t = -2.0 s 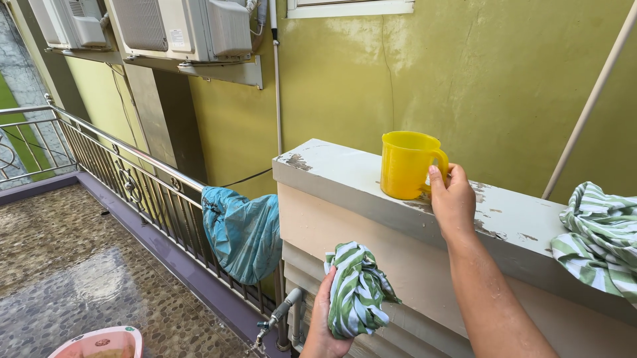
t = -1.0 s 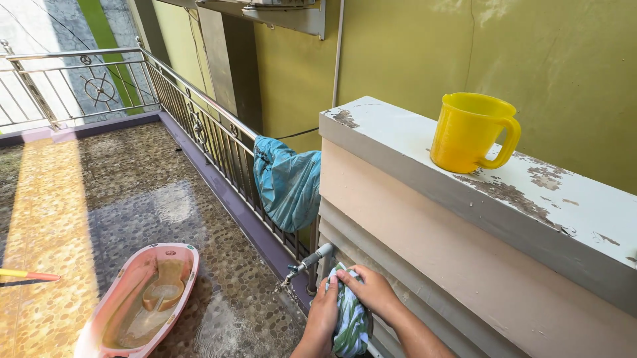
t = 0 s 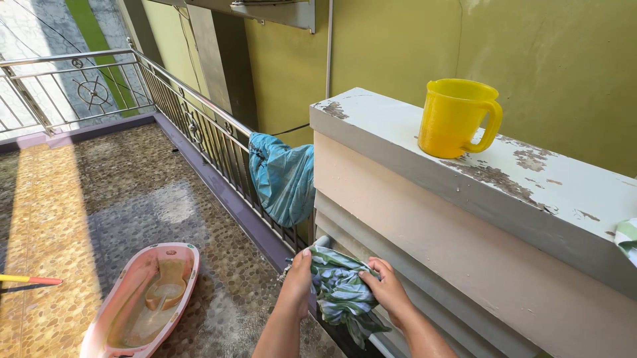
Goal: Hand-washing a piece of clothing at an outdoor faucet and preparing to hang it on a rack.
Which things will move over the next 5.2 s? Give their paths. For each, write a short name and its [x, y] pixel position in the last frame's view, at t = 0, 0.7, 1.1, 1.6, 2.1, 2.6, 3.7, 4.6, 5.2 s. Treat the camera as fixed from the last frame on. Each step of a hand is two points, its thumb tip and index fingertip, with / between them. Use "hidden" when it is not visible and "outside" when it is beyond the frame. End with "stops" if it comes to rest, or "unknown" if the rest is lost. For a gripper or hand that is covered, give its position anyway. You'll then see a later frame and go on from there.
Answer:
green and white striped garment: [343, 288] [341, 276] [348, 285] [336, 296] [361, 286] [339, 277] [332, 279] [358, 292] [363, 283]
left hand: [306, 251]/[315, 250] [325, 270]/[337, 272] [326, 265]/[342, 267] [323, 271]/[339, 274] [325, 262]/[357, 275] [331, 252]/[342, 259] [317, 268]/[334, 263] [348, 260]/[356, 274] [330, 247]/[333, 234]
right hand: [360, 273]/[362, 274] [322, 291]/[339, 304] [368, 255]/[351, 265] [325, 257]/[341, 273] [320, 288]/[335, 291] [339, 267]/[356, 286] [295, 312]/[315, 317] [365, 265]/[366, 272] [387, 258]/[387, 253]

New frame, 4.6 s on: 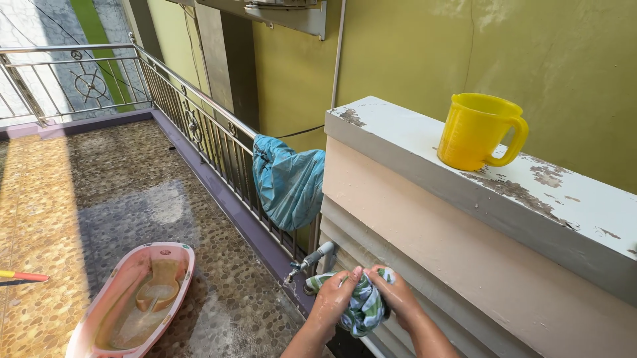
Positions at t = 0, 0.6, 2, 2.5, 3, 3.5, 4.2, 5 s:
yellow plastic measuring jug: [477, 132] [477, 132] [498, 145] [468, 171] [420, 203] [414, 207] [484, 140] [481, 128]
green and white striped garment: [360, 300] [366, 292] [394, 290] [385, 286] [374, 271] [374, 275] [383, 271] [365, 274]
left hand: [352, 268]/[359, 282] [334, 254]/[337, 241] [402, 233]/[400, 242] [358, 238]/[387, 239] [337, 221]/[370, 215] [335, 225]/[369, 219] [343, 227]/[378, 218] [339, 244]/[365, 243]
right hand: [368, 273]/[368, 280] [391, 267]/[391, 262] [510, 148]/[506, 158] [477, 189]/[484, 181] [424, 234]/[445, 235] [419, 237]/[438, 237] [503, 145]/[500, 153] [368, 279]/[360, 256]

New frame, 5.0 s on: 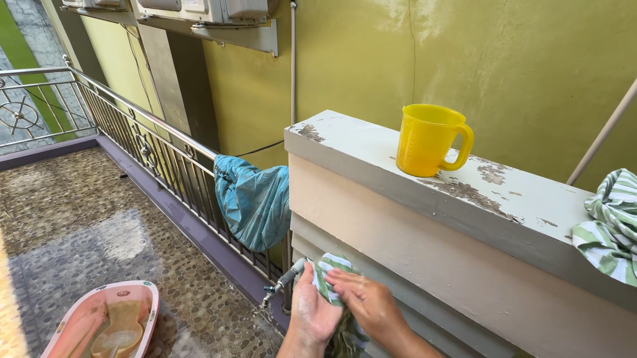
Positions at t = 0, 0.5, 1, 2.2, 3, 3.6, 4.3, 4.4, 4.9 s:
green and white striped garment: [336, 288] [334, 304] [317, 291] [314, 349] [336, 320] [315, 328] [314, 323] [331, 330] [316, 306]
left hand: [309, 261]/[334, 258] [309, 249]/[334, 252] [305, 306]/[314, 303] [293, 304]/[292, 303] [337, 301]/[344, 306] [318, 313]/[321, 319] [305, 292]/[321, 296] [315, 288]/[329, 294] [309, 295]/[340, 295]
right hand: [338, 293]/[330, 272] [353, 302]/[355, 292] [295, 330]/[306, 330] [339, 305]/[338, 297] [352, 281]/[344, 281] [318, 302]/[323, 310] [313, 301]/[320, 302] [319, 293]/[318, 289] [322, 296]/[320, 273]

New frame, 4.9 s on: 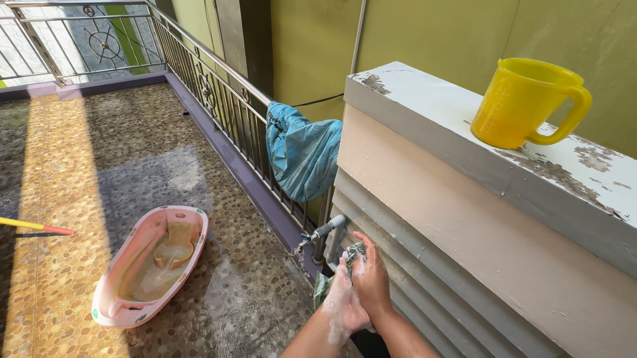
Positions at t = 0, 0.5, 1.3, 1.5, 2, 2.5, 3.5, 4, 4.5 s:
green and white striped garment: [348, 264] [347, 255] [350, 295] [357, 305] [365, 305] [361, 296] [341, 276] [348, 262] [363, 282]
left hand: [341, 252]/[373, 258] [339, 246]/[350, 249] [343, 266]/[352, 273] [380, 286]/[374, 278] [357, 272]/[368, 283] [342, 238]/[359, 248] [337, 263]/[348, 265] [328, 249]/[364, 267] [360, 268]/[378, 278]
right hand: [357, 256]/[358, 234] [325, 277]/[330, 282] [356, 253]/[358, 272] [362, 263]/[365, 249] [361, 271]/[366, 282] [363, 276]/[373, 259] [330, 279]/[343, 262] [351, 259]/[361, 238] [389, 245]/[365, 251]

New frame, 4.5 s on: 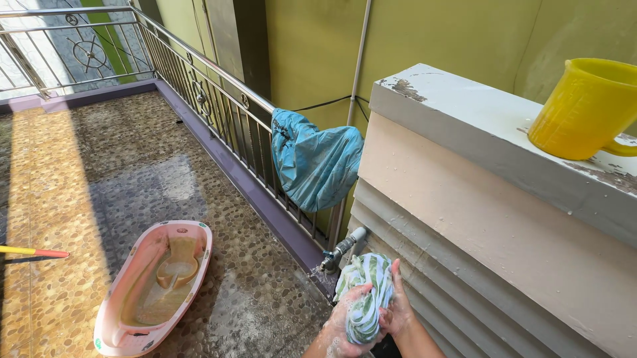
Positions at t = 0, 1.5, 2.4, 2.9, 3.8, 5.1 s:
green and white striped garment: [365, 293] [380, 271] [356, 291] [363, 266] [432, 208] outside
left hand: [363, 279]/[381, 289] [346, 252]/[375, 260] [345, 247]/[352, 257] [331, 238]/[328, 231] [373, 191]/[382, 176] [533, 323]/[553, 334]
right hand: [391, 255]/[366, 260] [355, 253]/[357, 262] [341, 273]/[339, 281] [391, 253]/[378, 241] [411, 225]/[436, 192] outside

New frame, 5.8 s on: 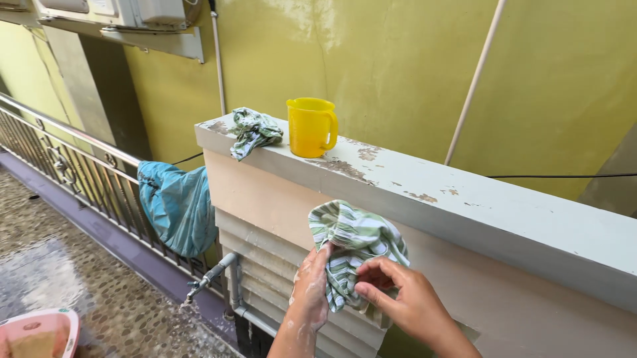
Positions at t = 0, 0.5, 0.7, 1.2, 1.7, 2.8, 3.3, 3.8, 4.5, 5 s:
green and white striped garment: [356, 251] [309, 302] [297, 306] outside outside outside outside outside outside outside
left hand: [330, 243]/[343, 238] [283, 276]/[295, 276] [254, 283]/[262, 283] [244, 326]/[254, 336] outside outside outside outside outside outside
right hand: [356, 291]/[358, 276] [332, 271]/[324, 265] [332, 259]/[323, 265] [304, 333]/[302, 319] [276, 328]/[279, 331] [280, 350]/[284, 354] outside outside outside outside

